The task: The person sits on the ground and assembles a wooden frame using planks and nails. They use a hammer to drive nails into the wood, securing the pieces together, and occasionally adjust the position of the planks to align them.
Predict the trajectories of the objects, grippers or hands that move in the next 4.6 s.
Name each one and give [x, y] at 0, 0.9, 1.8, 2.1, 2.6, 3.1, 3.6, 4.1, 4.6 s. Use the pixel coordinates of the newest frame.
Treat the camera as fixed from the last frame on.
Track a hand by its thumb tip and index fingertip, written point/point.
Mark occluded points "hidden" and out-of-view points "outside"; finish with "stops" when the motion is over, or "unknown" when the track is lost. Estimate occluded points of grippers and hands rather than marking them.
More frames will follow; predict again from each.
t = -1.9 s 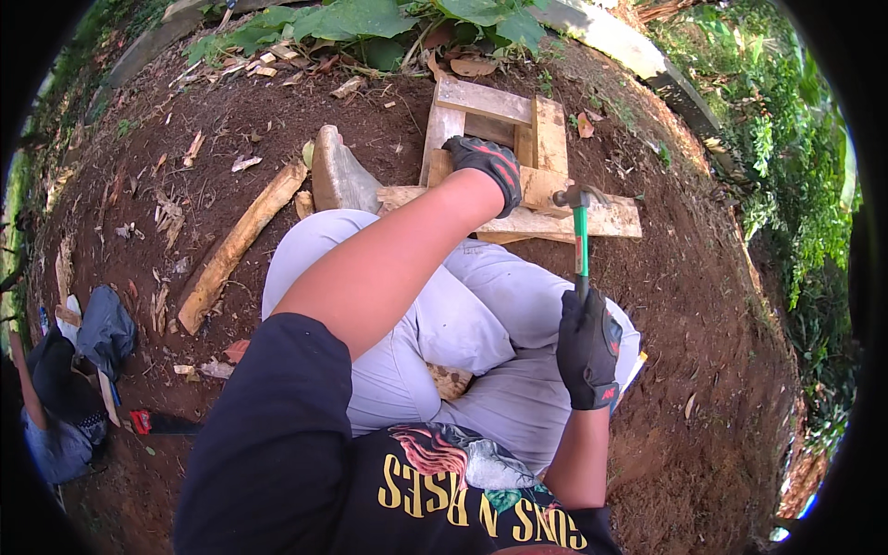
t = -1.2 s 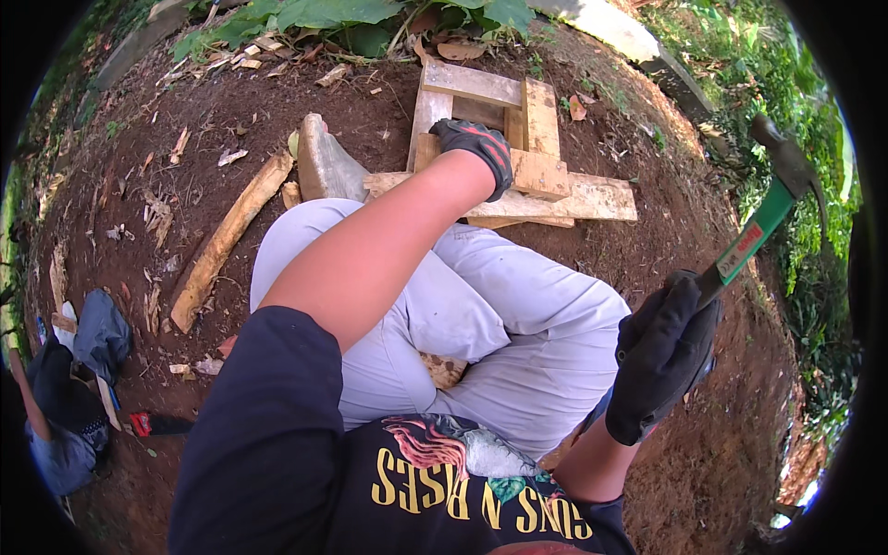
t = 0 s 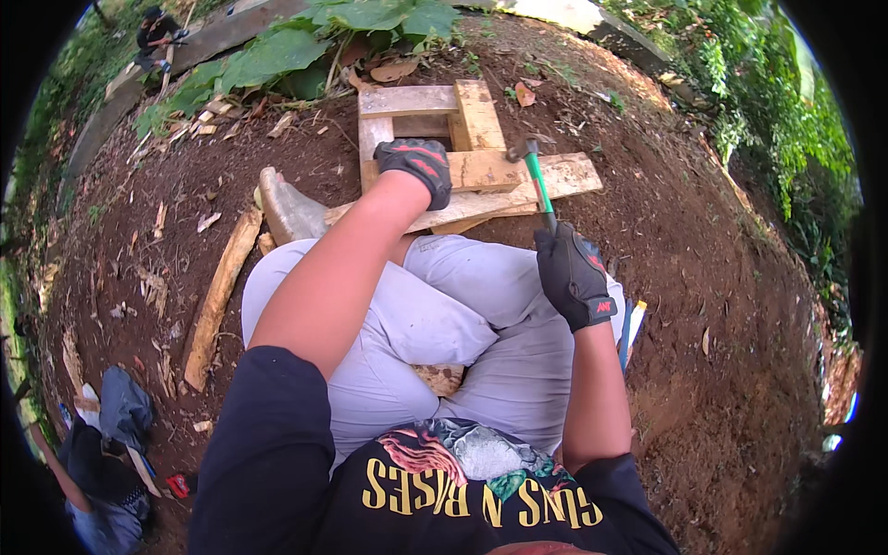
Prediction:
green-handled claw hammer: [542, 191] [597, 367] [597, 367] [597, 367] [597, 367] [597, 367] [597, 367] hidden hidden
left hand: [433, 188]/[427, 160] [412, 194]/[399, 154] [400, 193]/[391, 151] [398, 192]/[391, 149] [406, 200]/[395, 148] [410, 206]/[398, 150] [413, 205]/[400, 157] [418, 207]/[398, 149] [423, 205]/[404, 158]
right hand: [543, 239]/[555, 246] [633, 297]/[635, 302] [641, 322]/[646, 325] [635, 319]/[639, 323] [636, 309]/[645, 312] [604, 277]/[612, 271] [554, 239]/[551, 228] [559, 235]/[562, 234] [595, 229]/[591, 229]

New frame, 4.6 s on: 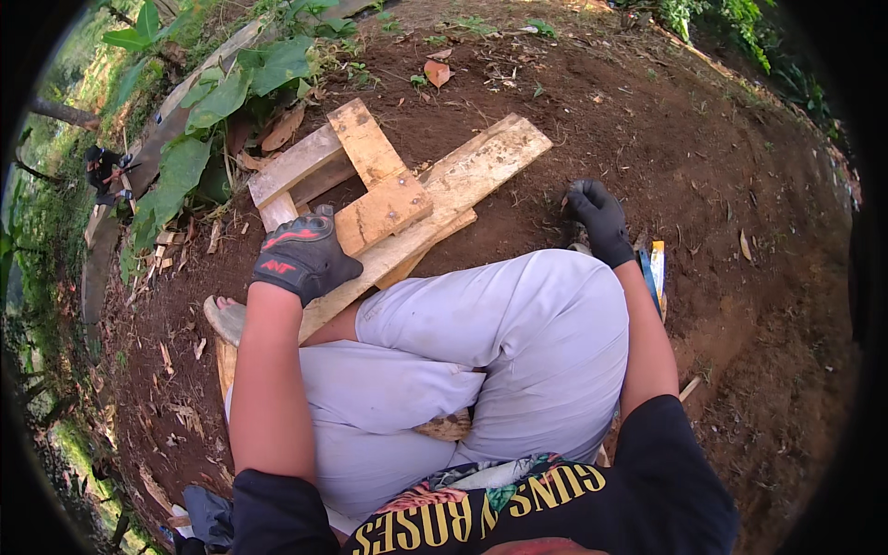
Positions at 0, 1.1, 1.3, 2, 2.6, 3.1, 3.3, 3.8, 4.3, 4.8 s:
square wooden frame: [337, 183] [329, 185] [316, 198] [316, 198] [329, 190] [325, 195] [325, 195] [326, 192] [326, 191] [337, 183]
small metal nail: hidden hidden [502, 162] [375, 155] [366, 175] [371, 175] [371, 175] [371, 175] [372, 176] hidden
left hand: [355, 267]/[323, 223] [371, 265]/[329, 206] [341, 179]/[315, 132] [398, 185]/[375, 148] [371, 186]/[351, 178] stops
right hand: [572, 193]/[568, 193] [589, 177]/[607, 191] [501, 154]/[519, 161] [373, 162]/[397, 158] [405, 123]/[440, 134] [406, 125]/[442, 133] [406, 127]/[441, 134] [406, 131]/[440, 135] [406, 133]/[439, 137] [572, 115]/[567, 137]

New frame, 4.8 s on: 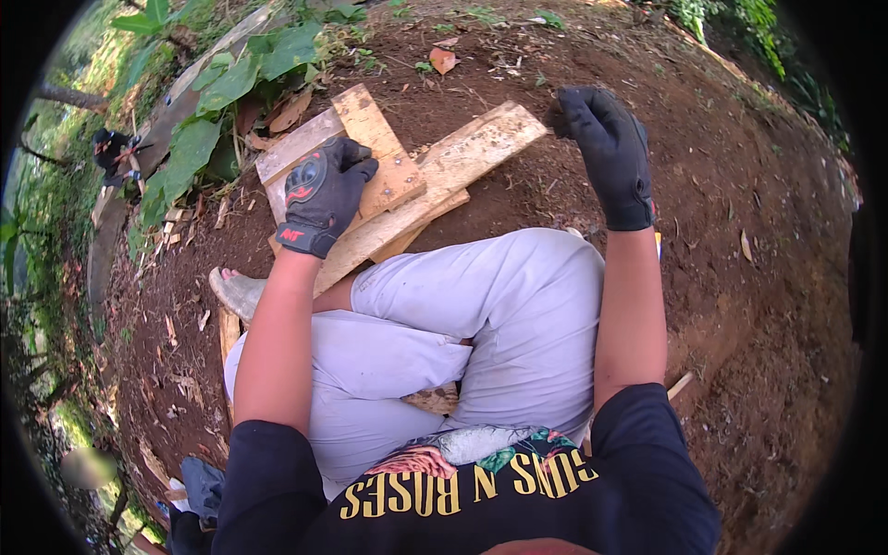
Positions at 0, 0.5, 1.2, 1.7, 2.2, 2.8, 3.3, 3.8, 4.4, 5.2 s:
green-handled claw hammer: hidden [611, 327] [491, 183] [416, 154] [433, 151] [424, 136] [436, 143] [416, 176] [448, 94] [497, 57]
square wooden frame: [339, 164] [338, 170] [318, 184] [312, 186] [322, 182] [315, 185] [321, 183] [311, 185] [322, 184] [321, 184]
left hand: [371, 165]/[358, 157] [365, 158]/[351, 154] [392, 159]/[377, 157] [393, 160]/[378, 160] [399, 165]/[379, 161] [391, 167]/[379, 158] [393, 166]/[381, 160] [397, 171]/[379, 162] [351, 221]/[341, 189] [354, 221]/[343, 190]
right hand: [564, 104]/[561, 125] [599, 369]/[620, 357] [537, 269]/[544, 226] [480, 244]/[474, 195] [477, 244]/[476, 197] [476, 243]/[477, 195] [483, 243]/[480, 202] [482, 249]/[474, 201] [479, 232]/[474, 161] [491, 214]/[496, 151]

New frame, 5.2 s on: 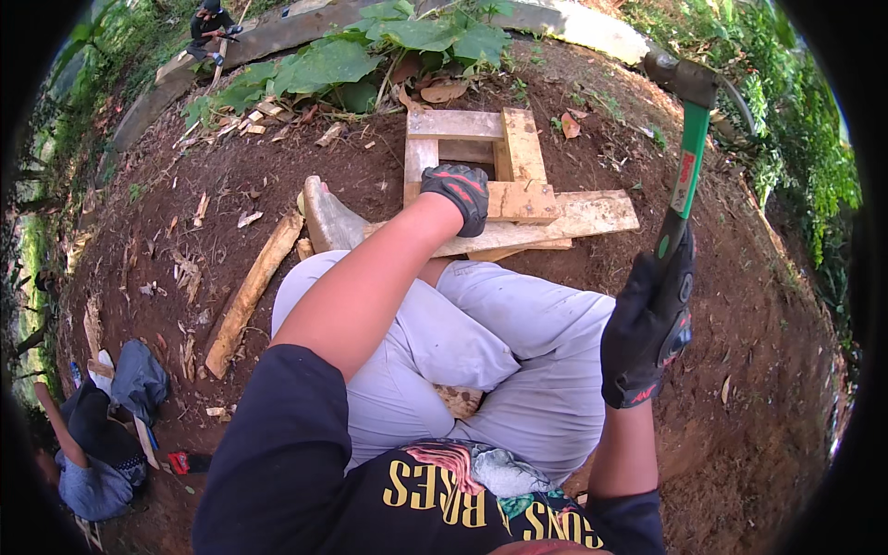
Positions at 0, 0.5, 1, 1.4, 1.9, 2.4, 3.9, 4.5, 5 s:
green-handled claw hammer: [685, 175] [557, 215] [589, 187] [600, 206] [659, 165] [711, 150] [579, 217] [739, 187] [697, 222]
right hand: [632, 261]/[651, 225] [601, 274]/[599, 238] [611, 270]/[619, 233] [615, 277]/[622, 265] [637, 257]/[642, 256] [644, 238]/[644, 232] [585, 284]/[593, 287] [636, 257]/[639, 252] [608, 265]/[614, 267]

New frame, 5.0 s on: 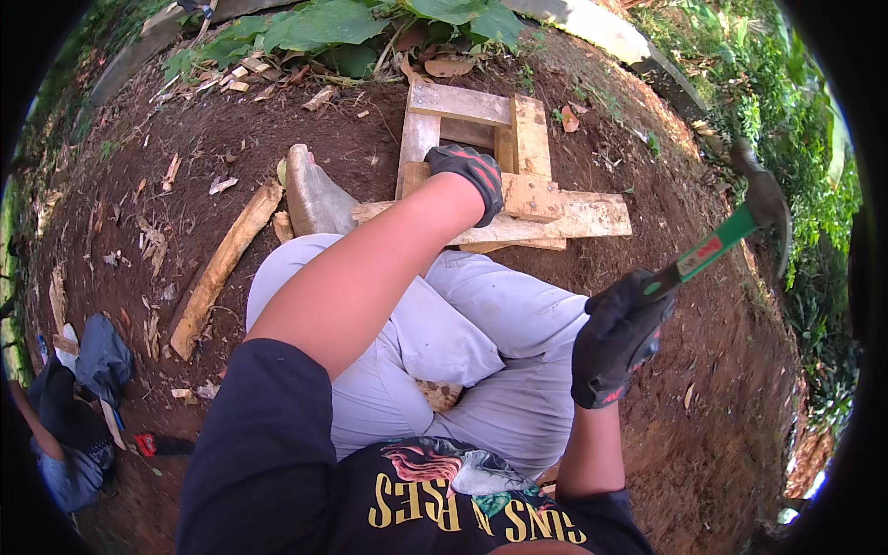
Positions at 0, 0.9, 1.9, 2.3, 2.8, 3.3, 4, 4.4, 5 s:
green-handled claw hammer: [705, 253] [711, 215] [581, 255] [687, 240] [668, 314] hidden hidden hidden hidden
square wooden frame: [476, 150] [472, 149] [480, 149] [475, 150] [477, 149] [469, 143] [488, 141] [471, 127] [468, 124]
long pale wooden plank: [499, 226] [499, 226] [499, 226] [499, 226] [499, 226] [499, 226] [507, 224] [563, 265] [626, 331]
left hand: [472, 200]/[471, 178] [470, 201]/[471, 178] [471, 200]/[473, 179] [470, 199]/[469, 176] [481, 222]/[473, 169] [516, 229]/[496, 165] [520, 218]/[492, 166] [520, 190]/[494, 143] [524, 171]/[486, 115]
right hand: [612, 279]/[615, 280] [622, 271]/[619, 277] [571, 312]/[573, 317] [617, 278]/[618, 280] [642, 347]/[643, 355] [611, 281]/[629, 252] [548, 244]/[544, 211] [616, 292]/[619, 267] [591, 274]/[608, 238]

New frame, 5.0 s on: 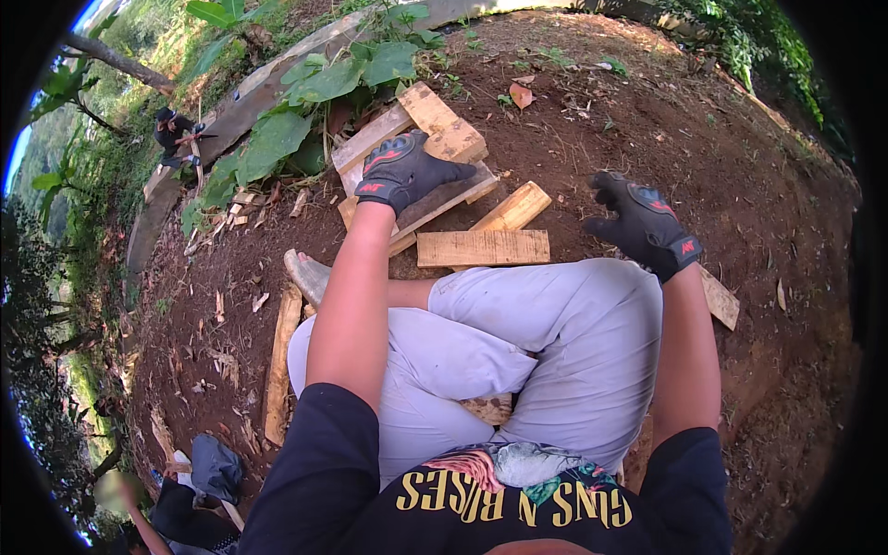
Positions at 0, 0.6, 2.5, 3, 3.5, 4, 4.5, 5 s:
square wooden frame: [412, 164] [379, 149] [395, 178] [396, 183] [396, 178] [405, 162] stops
left hand: [476, 176]/[428, 145] [352, 93]/[356, 102] [355, 216]/[343, 212] [359, 214]/[351, 211] [353, 196]/[326, 168] [375, 209]/[372, 187] [389, 206]/[388, 185] [394, 209]/[393, 182]
right hand: [595, 235]/[599, 190] [431, 235]/[455, 190] [488, 172]/[471, 146] [488, 195]/[465, 178] [446, 204]/[444, 187] [410, 229]/[413, 201] [378, 222]/[382, 197] [384, 231]/[386, 207]

